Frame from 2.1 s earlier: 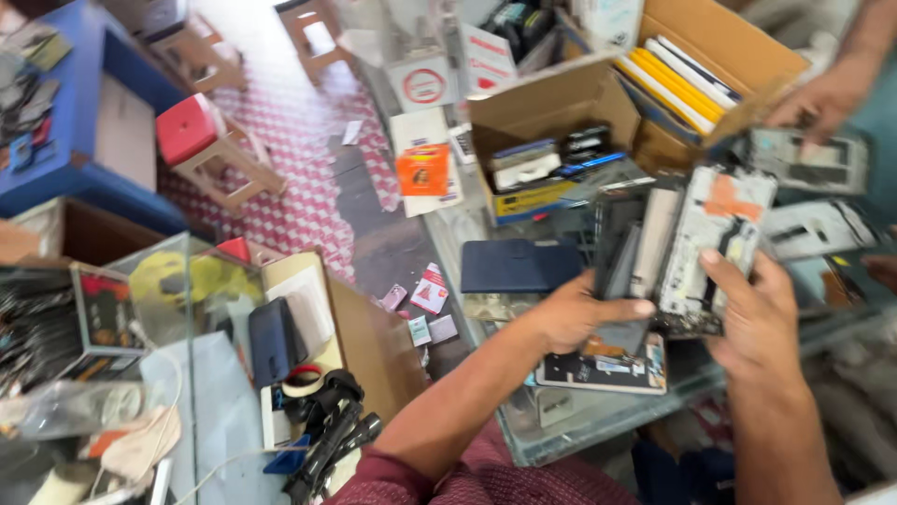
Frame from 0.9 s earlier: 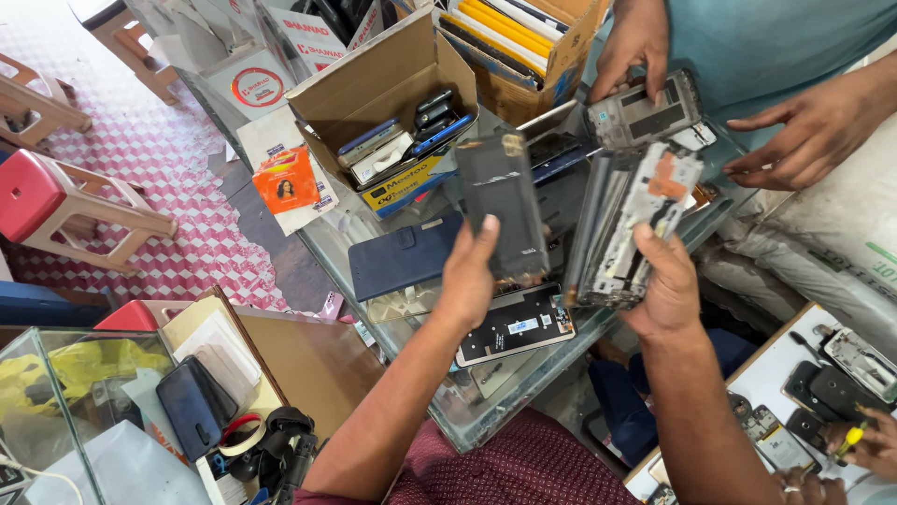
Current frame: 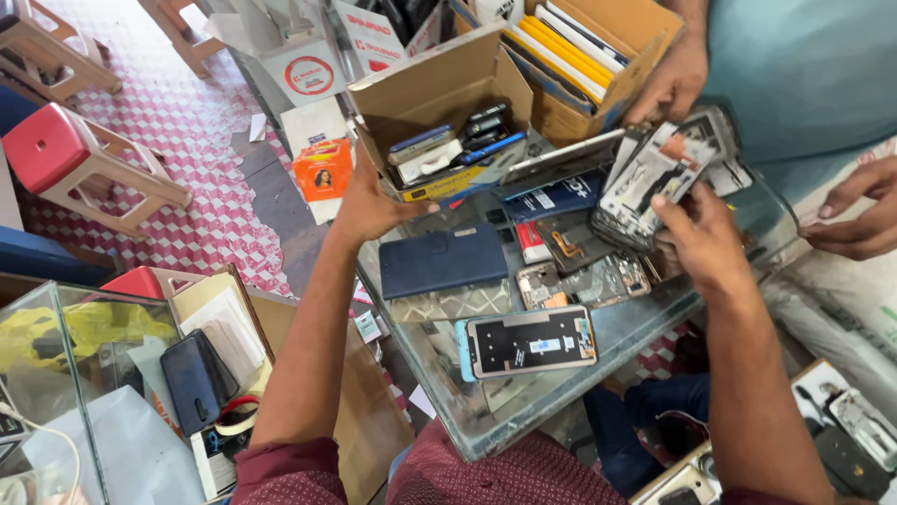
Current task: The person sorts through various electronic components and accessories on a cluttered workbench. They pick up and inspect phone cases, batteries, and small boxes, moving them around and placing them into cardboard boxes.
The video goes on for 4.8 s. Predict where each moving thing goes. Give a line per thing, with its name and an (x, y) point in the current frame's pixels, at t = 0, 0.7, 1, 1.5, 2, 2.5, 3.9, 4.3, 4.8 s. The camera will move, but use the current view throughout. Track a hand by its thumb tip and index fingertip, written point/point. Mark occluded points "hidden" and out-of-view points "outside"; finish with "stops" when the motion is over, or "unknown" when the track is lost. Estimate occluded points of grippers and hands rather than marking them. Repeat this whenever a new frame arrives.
stack of stripped phone frames with orange patch: (659, 180) (631, 170) stops
yellow and blue cardboard box with lid: (446, 126) (469, 174) (465, 170) (437, 130) stops
bundle of phones with red rubber band: (421, 143) (421, 143) (459, 121) (542, 74) (621, 215) (550, 207) stops
opened blue phone with exposed battery: (493, 147) (493, 147) (493, 147) (493, 147) (493, 147) hidden (580, 214) (570, 200) (570, 200)
white Touchtek battery boxes: (430, 161) (430, 161) (430, 161) (430, 161) (426, 152) (401, 116) (415, 168) stops
cracked black phone screen with silver back: hidden hidden hidden hidden hidden hidden (495, 201) (500, 221) (531, 260)
left hand: (436, 208)/(391, 125) (436, 224)/(386, 143) (430, 229)/(389, 144) (411, 203)/(314, 116) (418, 178)/(432, 138) (387, 148)/(381, 91) (438, 238)/(438, 237) (455, 261)/(449, 267) (477, 273)/(468, 270)
right hand: (661, 196)/(663, 173) (496, 257)/(491, 203) (456, 157)/(449, 128) (618, 64)/(618, 54) (648, 245)/(645, 226) (509, 184)/(499, 137) (616, 257)/(606, 243) (613, 282)/(599, 252) (560, 239)/(558, 212)

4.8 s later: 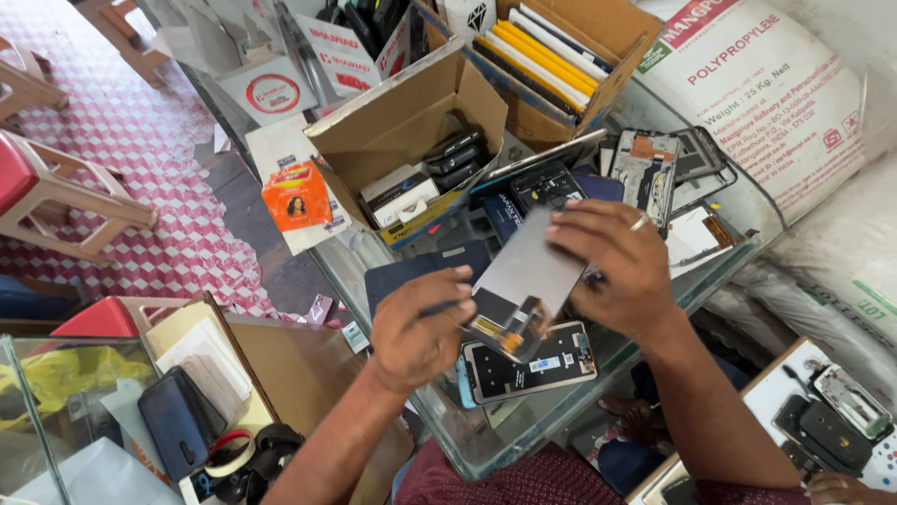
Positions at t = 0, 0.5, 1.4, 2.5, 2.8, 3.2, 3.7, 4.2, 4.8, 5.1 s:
white Touchtek battery boxes: (399, 195) (399, 195) (397, 158) (234, 249) (361, 267) (409, 285) (399, 294) (483, 352) (629, 287) (637, 270)
cracked black phone screen with silver back: (527, 283) (510, 225) (586, 146) (681, 244) (659, 244) (615, 249) (541, 194) stops
stack of black keypad phones: (455, 157) (455, 157) (455, 157) (455, 157) (455, 157) (455, 157) (455, 157) (455, 157) (438, 128) (438, 157)
left hand: (474, 306)/(465, 305) (450, 259)/(443, 257) (375, 180)/(375, 145) (180, 241)/(159, 235) (318, 259)/(305, 257) (368, 293)/(353, 290) (354, 309)/(349, 276) (418, 346)/(425, 313) (448, 162)/(437, 103) (431, 174)/(431, 102)
right hand: (556, 259)/(554, 235) (583, 213)/(574, 190) (649, 147)/(654, 140) (743, 219)/(730, 217) (735, 213)/(721, 209) (681, 220)/(683, 212) (602, 210)/(623, 158) (489, 372)/(480, 296) (617, 300)/(626, 249) (625, 285)/(639, 228)

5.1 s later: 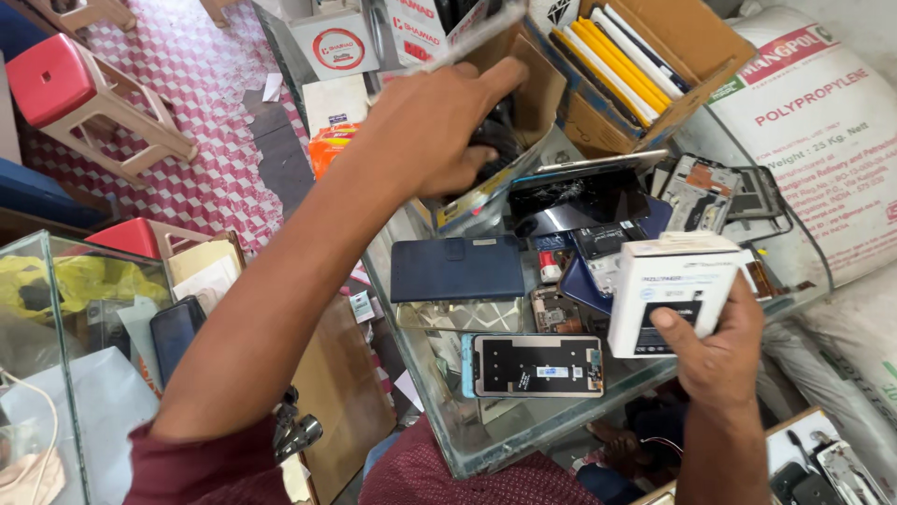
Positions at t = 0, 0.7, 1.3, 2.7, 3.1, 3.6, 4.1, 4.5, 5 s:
white Touchtek battery boxes: (673, 297) (690, 270) (707, 266) (744, 300) (787, 324) (732, 332) (668, 323) (665, 331) (665, 331)
stack of black keypad phones: (493, 140) (477, 248) stops
black keypad phone with labelled open back: (464, 176) (464, 176) (464, 176) (485, 159) (473, 129) (586, 163) (586, 172) (572, 168) (572, 168)
brown cardboard box of yellow and white packets: (624, 67) (624, 67) (624, 67) (624, 67) (624, 67) (624, 67) (624, 67) (618, 62) (639, 48)
left hand: (483, 156)/(501, 82) (467, 276)/(442, 224) (432, 200)/(399, 144) (453, 164)/(465, 157) (436, 146)/(456, 112) (565, 190)/(594, 134) (573, 172)/(556, 88) (588, 58)/(560, 49) (586, 57)/(584, 29)
right hand: (657, 309)/(684, 255) (682, 285)/(713, 240) (703, 281)/(736, 243) (745, 318)/(778, 291) (782, 339)/(811, 296) (726, 354)/(806, 299) (633, 333)/(743, 304) (726, 340)/(804, 324) (688, 94)/(702, 64)

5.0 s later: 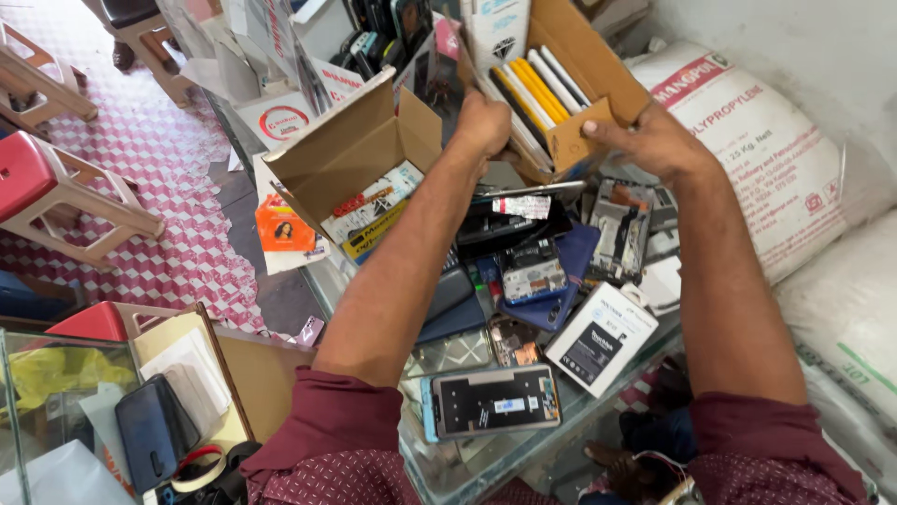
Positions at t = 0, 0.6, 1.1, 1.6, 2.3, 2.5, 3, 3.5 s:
brown cardboard box of yellow and white packets: (544, 95) (636, 44) (73, 490) outside outside outside outside outside
left hand: (502, 107)/(498, 84) (464, 17)/outside outside outside outside outside outside outside
right hand: (589, 130)/(599, 103) (815, 103)/(670, 13) (348, 423)/(261, 367) outside outside/(400, 470) outside/(413, 473) outside/(376, 496) outside/(378, 499)

